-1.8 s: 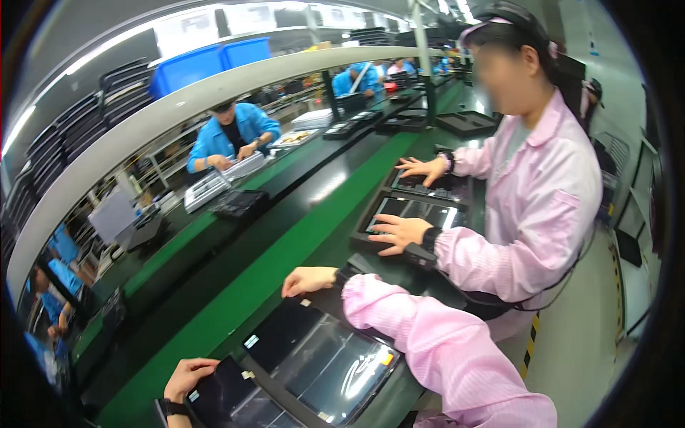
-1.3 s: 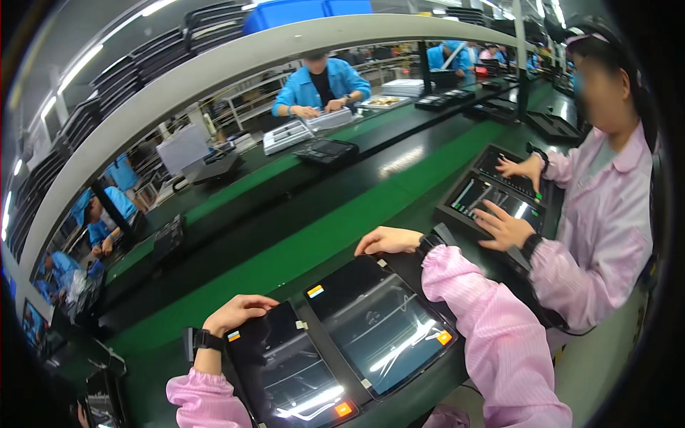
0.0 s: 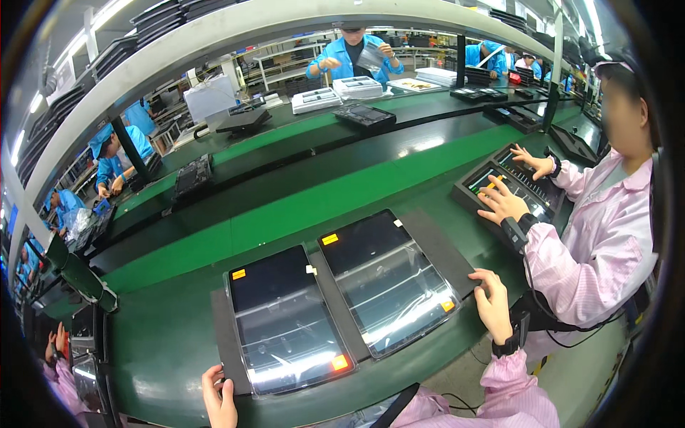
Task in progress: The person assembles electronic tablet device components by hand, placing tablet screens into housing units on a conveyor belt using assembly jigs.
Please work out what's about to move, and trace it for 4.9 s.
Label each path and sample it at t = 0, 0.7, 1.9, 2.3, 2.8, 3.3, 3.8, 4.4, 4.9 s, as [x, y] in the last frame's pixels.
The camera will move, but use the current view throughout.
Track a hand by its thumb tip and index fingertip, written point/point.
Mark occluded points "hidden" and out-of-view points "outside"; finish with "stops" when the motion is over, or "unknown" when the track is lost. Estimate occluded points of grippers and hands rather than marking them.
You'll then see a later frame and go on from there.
black foam tray holding two tablets: [335, 303] [328, 301] [301, 265] [291, 215] [273, 192] [258, 195] [244, 191] stops
left hand: [229, 380]/[223, 366] [242, 397]/[231, 384] [229, 372]/[231, 370] [208, 325]/[209, 323] [208, 267]/[207, 263] [206, 269]/[203, 260] [244, 247]/[241, 228] [383, 250]/[392, 236] [378, 272]/[390, 261]
right hand: [475, 290]/[472, 278] [476, 297]/[477, 289] [450, 286]/[451, 276] [409, 243]/[408, 238] [373, 209]/[373, 204] [366, 220]/[368, 200] [362, 231]/[356, 215] [351, 240]/[344, 224] [343, 262]/[337, 242]

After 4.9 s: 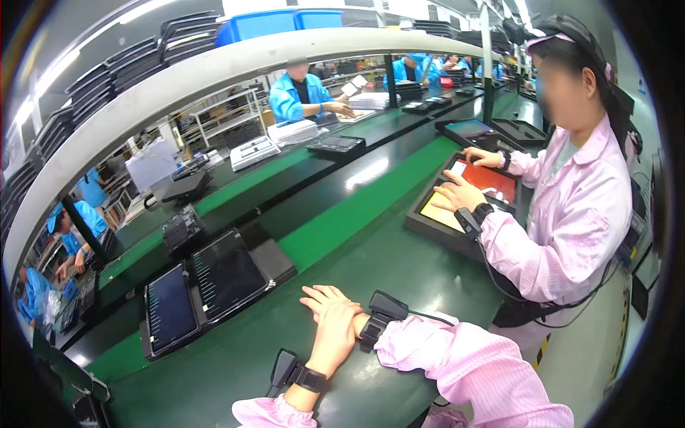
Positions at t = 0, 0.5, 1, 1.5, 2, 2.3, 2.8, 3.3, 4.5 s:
black foam two-slot tray: [471, 196] [471, 196] [471, 196] [471, 196] [355, 327] [305, 360] stops
tablet with protective film: [459, 212] [459, 212] [459, 212] [459, 212] [314, 357] [261, 380] stops
tablet with protective film: [483, 181] [483, 181] [483, 181] [483, 181] [398, 296] [356, 331] stops
left hand: [349, 321]/[358, 308] [349, 325]/[357, 311] [354, 323]/[361, 311] [318, 309]/[306, 302] [257, 359]/[232, 336] [223, 421]/[200, 401] outside/[200, 412] [216, 391]/[208, 373] [219, 392]/[202, 367]
right hand: [312, 315]/[301, 298] [313, 319]/[302, 300] [320, 320]/[308, 301] outside/[358, 427] [444, 330]/[434, 326] [402, 368]/[386, 363] [405, 385]/[386, 387] [357, 309]/[342, 302] [364, 296]/[350, 288]

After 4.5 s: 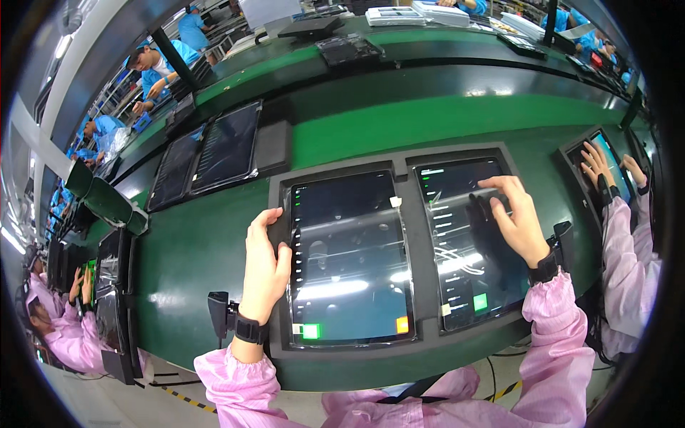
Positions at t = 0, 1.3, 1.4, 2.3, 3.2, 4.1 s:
right hand: [496, 201]/[487, 185] [468, 218]/[461, 214] [468, 217]/[460, 214] [591, 222]/[593, 200] [537, 253]/[544, 238] unknown

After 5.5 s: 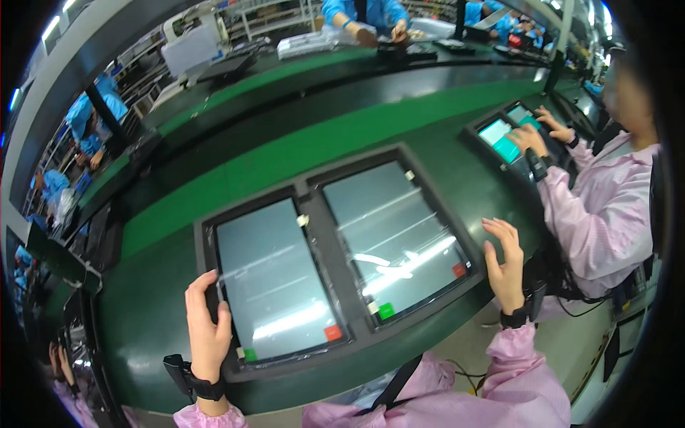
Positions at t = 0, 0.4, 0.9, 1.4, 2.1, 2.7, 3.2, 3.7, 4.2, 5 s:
tablet with protective film: [277, 281] [277, 281] [277, 281] [246, 290] [270, 279] stops
left hand: [220, 309]/[212, 278] [278, 370]/[276, 324] [282, 367]/[285, 353] [296, 379]/[287, 368] [253, 337]/[251, 335] [213, 331]/[206, 333] [335, 380]/[329, 371] [333, 375]/[327, 367] [412, 334]/[412, 317] [407, 314]/[403, 309]
right hand: [487, 248]/[487, 227] [425, 313]/[416, 294] [345, 279]/[344, 263] [314, 257]/[309, 259] [378, 297]/[363, 263] [447, 257]/[442, 233] [415, 221]/[431, 202] [423, 206]/[434, 202] [449, 178]/[434, 179] [419, 206]/[413, 199]

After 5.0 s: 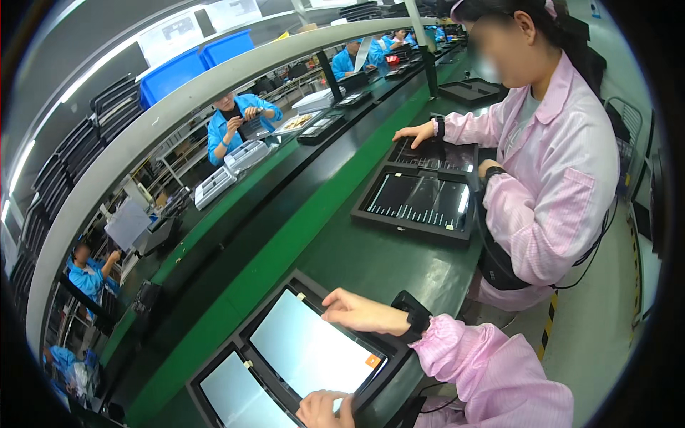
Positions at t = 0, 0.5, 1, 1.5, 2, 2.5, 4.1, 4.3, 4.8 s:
left hand: [351, 399]/[344, 397] [321, 400]/[314, 399] [298, 405]/[287, 401] [300, 401]/[284, 396] [303, 407]/[286, 399] [311, 406]/[294, 401] outside unknown
right hand: [322, 317]/[323, 306] [343, 326]/[338, 304] [385, 344]/[373, 335] [435, 214]/[454, 176] [388, 328]/[380, 317] [399, 321]/[389, 316] [371, 395]/[351, 397] [357, 397]/[340, 398] [357, 411]/[334, 409]

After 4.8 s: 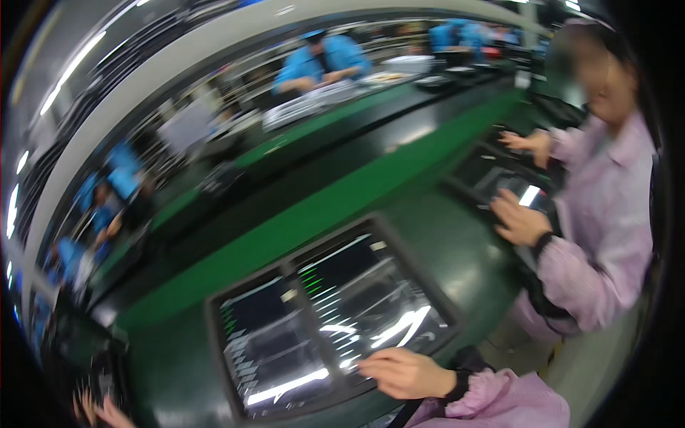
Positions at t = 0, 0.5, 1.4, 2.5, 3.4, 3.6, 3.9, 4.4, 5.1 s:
right hand: [386, 380]/[368, 371] [373, 383]/[356, 372] [387, 293]/[366, 277] [345, 282]/[321, 272] [421, 328]/[387, 313] [437, 337]/[410, 321] [450, 344]/[418, 324] [456, 347]/[436, 330] [394, 262]/[380, 242]

